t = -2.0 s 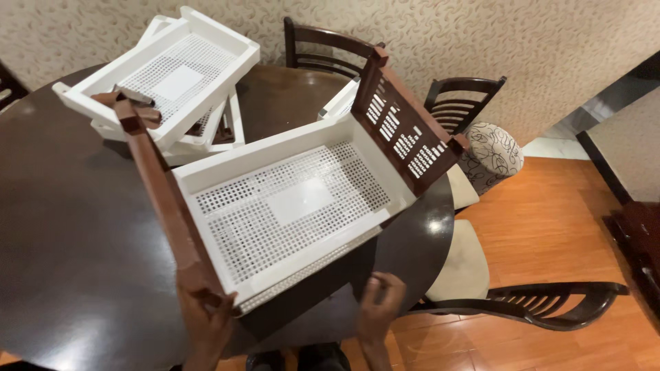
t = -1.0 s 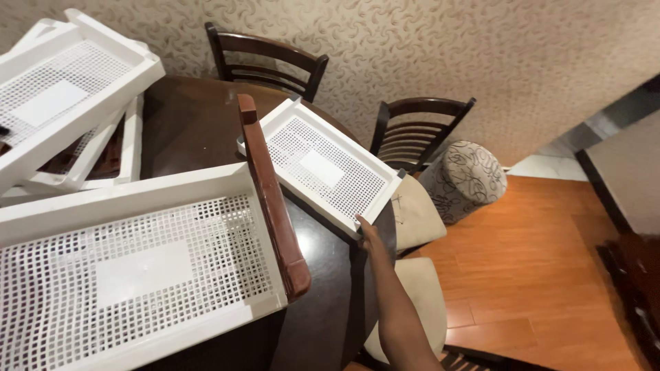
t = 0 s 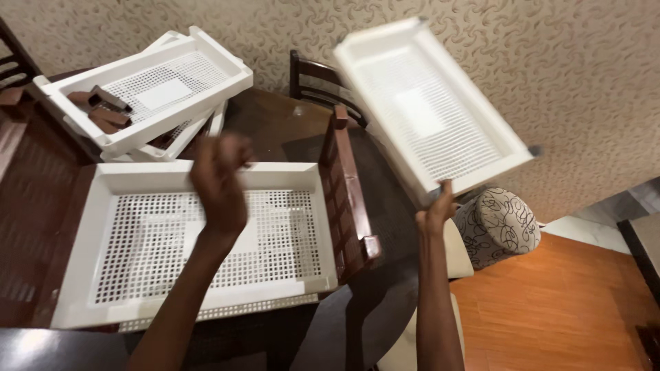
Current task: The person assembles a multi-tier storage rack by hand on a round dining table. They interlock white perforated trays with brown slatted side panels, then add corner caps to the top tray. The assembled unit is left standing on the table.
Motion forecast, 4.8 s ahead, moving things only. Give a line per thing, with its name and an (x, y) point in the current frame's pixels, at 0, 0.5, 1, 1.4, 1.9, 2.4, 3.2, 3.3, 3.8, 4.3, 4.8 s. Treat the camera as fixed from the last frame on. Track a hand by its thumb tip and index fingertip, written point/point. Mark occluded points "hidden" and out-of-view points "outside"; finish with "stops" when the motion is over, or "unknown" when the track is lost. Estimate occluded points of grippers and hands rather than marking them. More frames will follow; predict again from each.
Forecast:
white tiered rack with brown slatted side panels: (211, 239) (211, 239) (211, 239) (211, 239) (211, 239) (211, 239) (147, 292) (140, 295) (102, 313) (69, 336) (64, 329)
white perforated tray with grey corner caps: (423, 111) (518, 24) (386, 21) (346, 42) (354, 71) (334, 73) (179, 173) (168, 182) (105, 213) (78, 223) (76, 210)
left hand: (227, 142)/(243, 149) (450, 59)/(425, 84) (249, 20)/(249, 11) (197, 58)/(204, 59) (192, 32)/(184, 4) outside outside/(10, 257) outside/(6, 252) outside outside outside
right hand: (443, 180)/(441, 183) (451, 118)/(448, 109) (505, 181)/(455, 149) (419, 159)/(494, 77) (405, 142)/(403, 144) (345, 162)/(353, 151) (217, 250)/(207, 239) (214, 250)/(205, 243) (224, 259)/(219, 252) (227, 257)/(223, 247) (250, 243)/(248, 234)

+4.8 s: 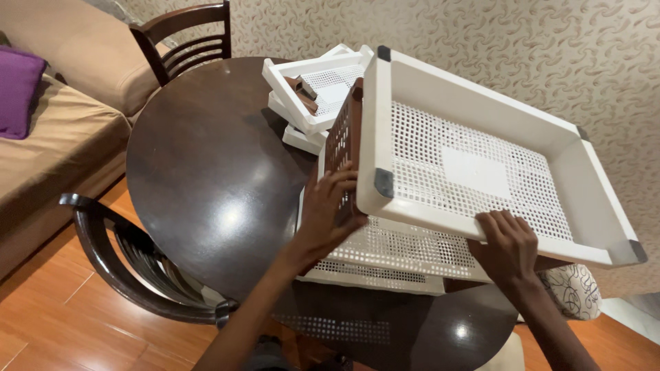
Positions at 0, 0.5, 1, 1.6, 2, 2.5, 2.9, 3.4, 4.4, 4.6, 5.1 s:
white tiered rack with brown slatted side panels: (390, 243) (395, 247) (405, 248) (412, 249) (415, 243) (431, 221) (431, 221) (431, 221) (397, 235) stops
white perforated tray with grey corner caps: (474, 171) (473, 169) (477, 167) (479, 169) (479, 165) (540, 95) (553, 94) (506, 161) (472, 154) stops
left hand: (370, 221)/(362, 184) (401, 230)/(363, 172) (425, 241)/(411, 199) (434, 243)/(412, 194) (432, 222)/(408, 172) (462, 83)/(465, 14) (485, 58)/outside (385, 232)/(367, 165) (399, 224)/(367, 162) (401, 222)/(382, 165) (407, 221)/(398, 186)
right hand: (469, 227)/(478, 221) (483, 228)/(492, 222) (489, 228)/(500, 222) (485, 227)/(498, 221) (465, 218)/(477, 207) (533, 113)/(573, 87) (542, 120)/(585, 92) (478, 206)/(506, 214) (454, 204)/(470, 208) (460, 195)/(468, 204) (454, 206)/(469, 212)

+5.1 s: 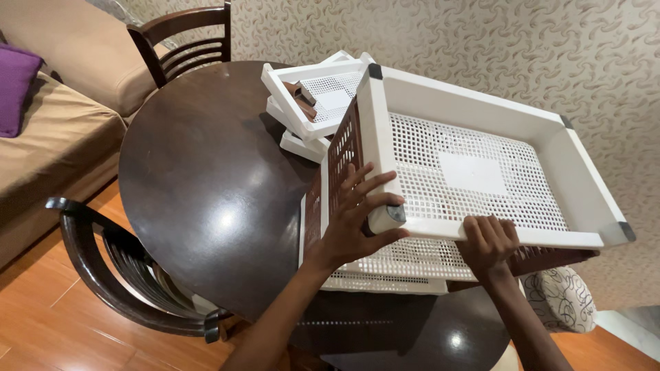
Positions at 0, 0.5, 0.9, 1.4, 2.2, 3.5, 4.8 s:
white tiered rack with brown slatted side panels: (400, 253) (403, 260) (396, 262) (398, 257) (478, 255) (558, 263) (629, 356)
white perforated tray with grey corner caps: (471, 172) (471, 177) (472, 173) (464, 172) (495, 171) (522, 179) (588, 217)
left hand: (408, 236)/(399, 200) (406, 238)/(395, 203) (436, 264)/(426, 219) (395, 239)/(362, 199) (371, 202)/(358, 172) (562, 302)/(538, 276) (621, 292)/(578, 271)
right hand: (456, 221)/(470, 227) (454, 219)/(466, 226) (474, 228)/(488, 223) (392, 217)/(413, 223) (382, 228)/(407, 196) (579, 320)/(559, 288) (522, 276)/(503, 267)

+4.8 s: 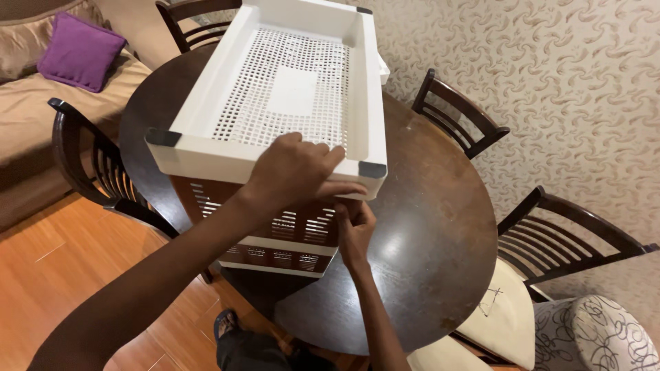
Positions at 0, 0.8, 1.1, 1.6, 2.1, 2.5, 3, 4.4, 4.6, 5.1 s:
white tiered rack with brown slatted side panels: (270, 222) (266, 218) (266, 218) (257, 214) (257, 206) (257, 202) (261, 211) (284, 161) (281, 160) (300, 160)
white perforated tray with grey corner caps: (293, 91) (289, 87) (288, 87) (290, 83) (286, 80) (286, 75) (288, 81) (283, 17) (282, 14) (298, 5)
left hand: (361, 195)/(320, 168) (344, 189)/(306, 163) (344, 194)/(306, 163) (346, 183)/(311, 154) (340, 172)/(304, 146) (343, 165)/(303, 143) (335, 185)/(299, 155) (389, 37)/(343, 19) (388, 41)/(343, 21) (355, 24)/outside
right hand: (339, 203)/(337, 199) (322, 201)/(334, 194) (320, 200)/(332, 192) (298, 200)/(314, 191) (302, 204)/(319, 190) (308, 200)/(322, 187) (312, 196)/(325, 187) (362, 72)/(361, 87) (363, 72)/(362, 82) (384, 68)/(380, 81)

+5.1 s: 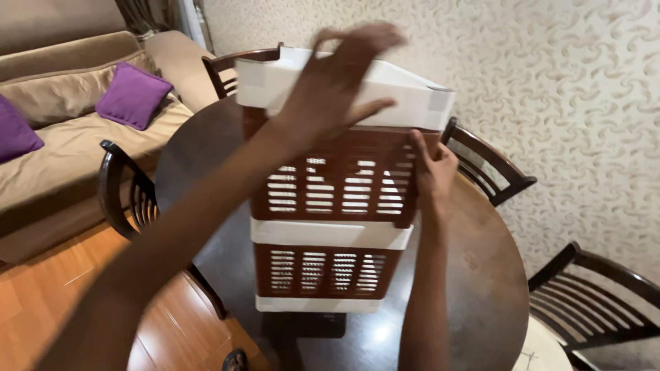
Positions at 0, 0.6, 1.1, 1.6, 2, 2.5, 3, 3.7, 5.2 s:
white tiered rack with brown slatted side panels: (332, 214) (338, 216) (319, 198) (317, 191) (314, 194) (309, 210) (309, 212) (309, 223) (257, 282)
white perforated tray with grey corner caps: (345, 88) (353, 88) (347, 75) (339, 71) (335, 75) (323, 84) (326, 83) (326, 90) (301, 160)
left hand: (395, 103)/(391, 34) (293, 148)/(296, 146) (322, 124)/(320, 123) (318, 123)/(317, 116) (312, 121)/(311, 124) (297, 146)/(298, 150) (301, 165)/(300, 171) (288, 170)/(287, 171) (328, 215)/(312, 236)
right hand: (416, 135)/(412, 145) (455, 106)/(482, 115) (302, 29)/(337, 76) (305, 28)/(334, 69) (296, 37)/(326, 78) (272, 77)/(298, 105) (291, 97)/(301, 96) (272, 92)/(288, 104) (348, 196)/(339, 201)

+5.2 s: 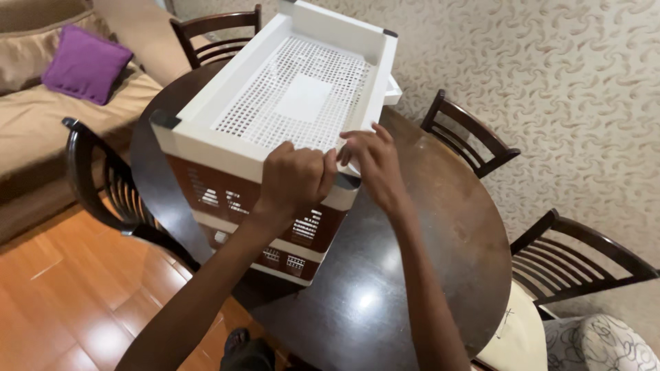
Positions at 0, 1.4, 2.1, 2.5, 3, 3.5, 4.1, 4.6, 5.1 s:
white tiered rack with brown slatted side panels: (263, 222) (251, 222) (312, 198) (351, 226) (343, 206) (336, 206) (341, 212) (298, 194) (306, 209)
white perforated tray with grey corner caps: (303, 99) (295, 101) (374, 139) (402, 155) (393, 145) (392, 150) (390, 146) (393, 156) (392, 155)
left hand: (333, 154)/(315, 177) (216, 108)/(217, 112) (422, 260)/(397, 251) (381, 131)/(381, 108) (309, 80)/(297, 66) (305, 80)/(294, 75) (297, 121)/(291, 105) (292, 98)/(308, 108) (306, 115)/(321, 133)
right hand: (351, 135)/(339, 144) (235, 133)/(260, 161) (477, 206)/(489, 216) (528, 186)/(554, 185) (504, 203)/(533, 207) (511, 209)/(545, 220) (349, 45)/(360, 53) (301, 78)/(308, 86) (299, 93)/(309, 102)

